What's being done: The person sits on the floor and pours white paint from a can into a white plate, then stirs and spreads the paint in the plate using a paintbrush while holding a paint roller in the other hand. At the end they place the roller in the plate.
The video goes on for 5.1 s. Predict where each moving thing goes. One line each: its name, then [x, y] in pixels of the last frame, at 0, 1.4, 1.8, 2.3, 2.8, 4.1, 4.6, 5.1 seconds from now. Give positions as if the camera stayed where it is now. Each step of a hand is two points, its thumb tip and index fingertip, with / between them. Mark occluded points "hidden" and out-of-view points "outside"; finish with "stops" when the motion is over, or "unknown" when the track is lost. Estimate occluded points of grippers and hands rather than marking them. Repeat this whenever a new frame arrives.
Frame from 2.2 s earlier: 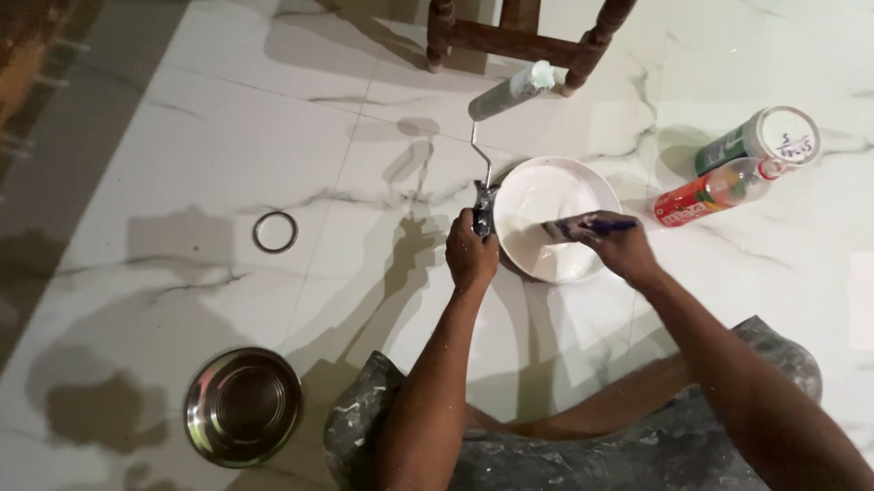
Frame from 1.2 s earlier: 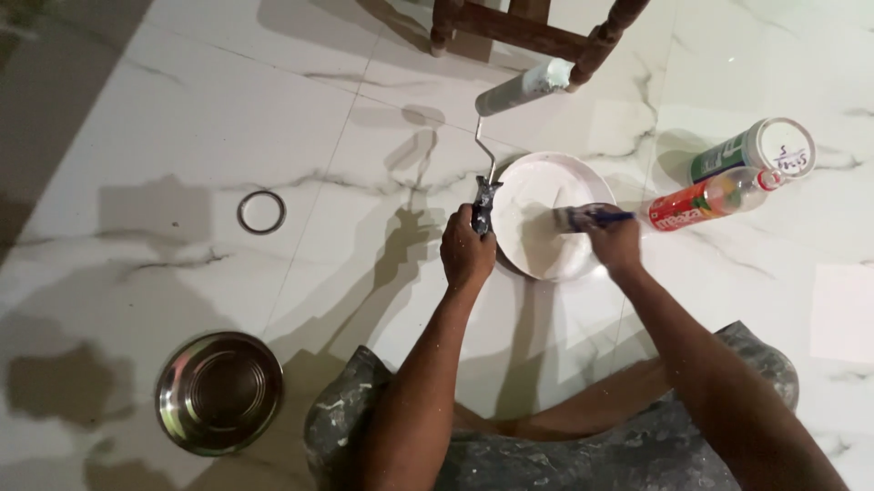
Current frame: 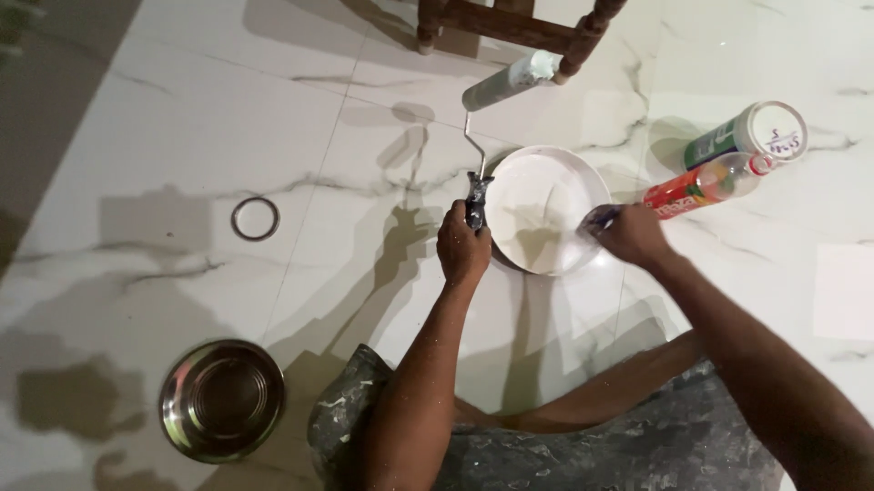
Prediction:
blue-handled paintbrush: [598, 221] [556, 205] [604, 193] [605, 224] [631, 241] [628, 282] [632, 265] [650, 276]
paint roller: [474, 138] [477, 136] [481, 137] [482, 138] [468, 142] [441, 159] stops
right hand: [585, 224]/[591, 218] [551, 206]/[548, 194] [589, 200]/[588, 187] [595, 229]/[597, 215] [641, 242]/[643, 236] [637, 277]/[646, 277] [638, 259]/[642, 261] [657, 271]/[661, 272]

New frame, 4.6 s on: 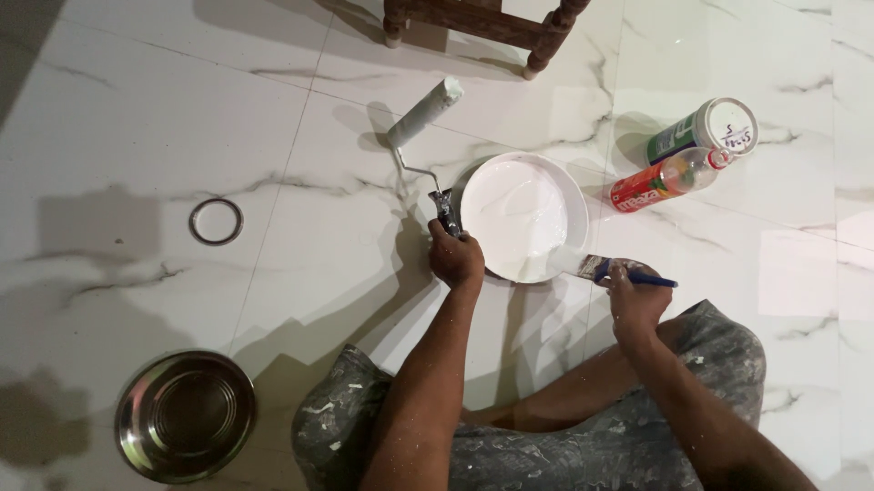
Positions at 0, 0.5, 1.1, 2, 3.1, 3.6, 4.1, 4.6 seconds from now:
blue-handled paintbrush: [608, 270] [625, 281] [553, 296] [578, 324] [608, 281] [616, 270] [598, 301] [601, 272]
right hand: [614, 264]/[617, 266] [632, 277]/[636, 278] [565, 329]/[544, 307] [579, 344]/[568, 332] [626, 274]/[623, 277] [627, 280]/[629, 270] [604, 328]/[590, 314] [600, 291]/[595, 279]

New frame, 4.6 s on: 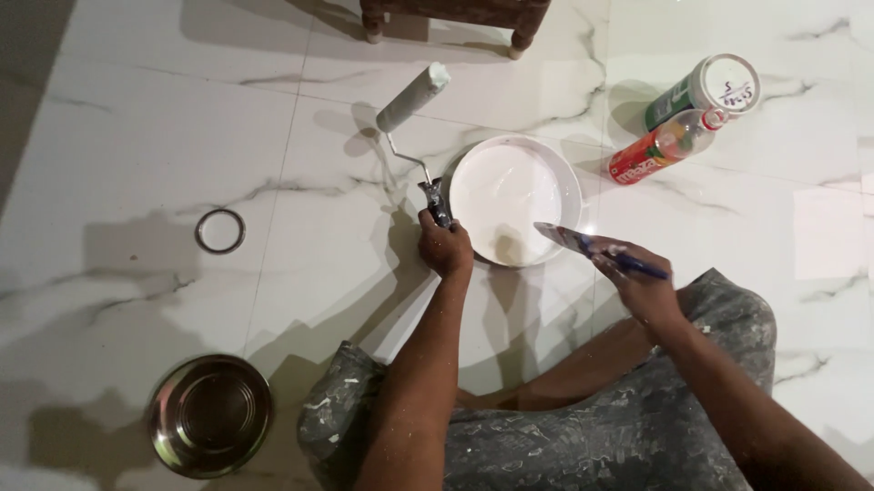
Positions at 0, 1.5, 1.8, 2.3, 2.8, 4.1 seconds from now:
blue-handled paintbrush: [598, 250] [644, 236] [585, 282] [598, 296] [677, 299] [572, 215]
paint roller: [402, 151] [402, 149] [398, 151] [406, 151] [458, 114] [495, 197]
left hand: [454, 221]/[433, 213] [454, 219]/[433, 213] [454, 219]/[432, 212] [457, 219]/[437, 213] [503, 207]/[479, 205] [543, 267]/[526, 250]
right hand: [597, 270]/[592, 258] [654, 240]/[655, 240] [605, 306]/[590, 294] [613, 316]/[600, 303] [721, 326]/[708, 310] [696, 137]/[719, 56]

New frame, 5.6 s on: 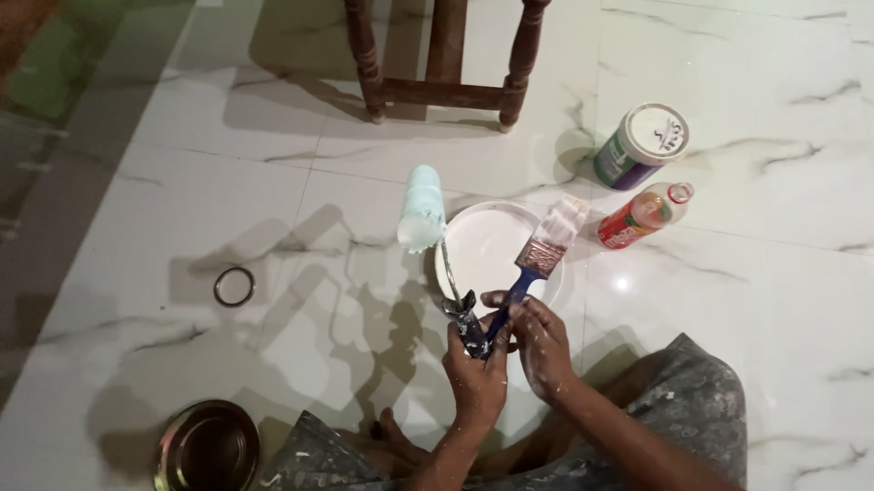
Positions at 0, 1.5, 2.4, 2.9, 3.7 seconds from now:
blue-handled paintbrush: [531, 270] [633, 132] stops
paint roller: [445, 266] [575, 179] [538, 252] [512, 310] [510, 293]
white plate: [498, 263] [498, 263] [447, 296] [439, 292] [439, 292]
left hand: [506, 329]/[486, 315] [499, 329]/[466, 319] [379, 307]/[389, 328] [368, 309]/[386, 319] [369, 304]/[395, 303]
right hand: [513, 307]/[497, 297] [569, 255]/[584, 245] [567, 322]/[575, 308] [546, 363]/[556, 348] [538, 275]/[544, 267]

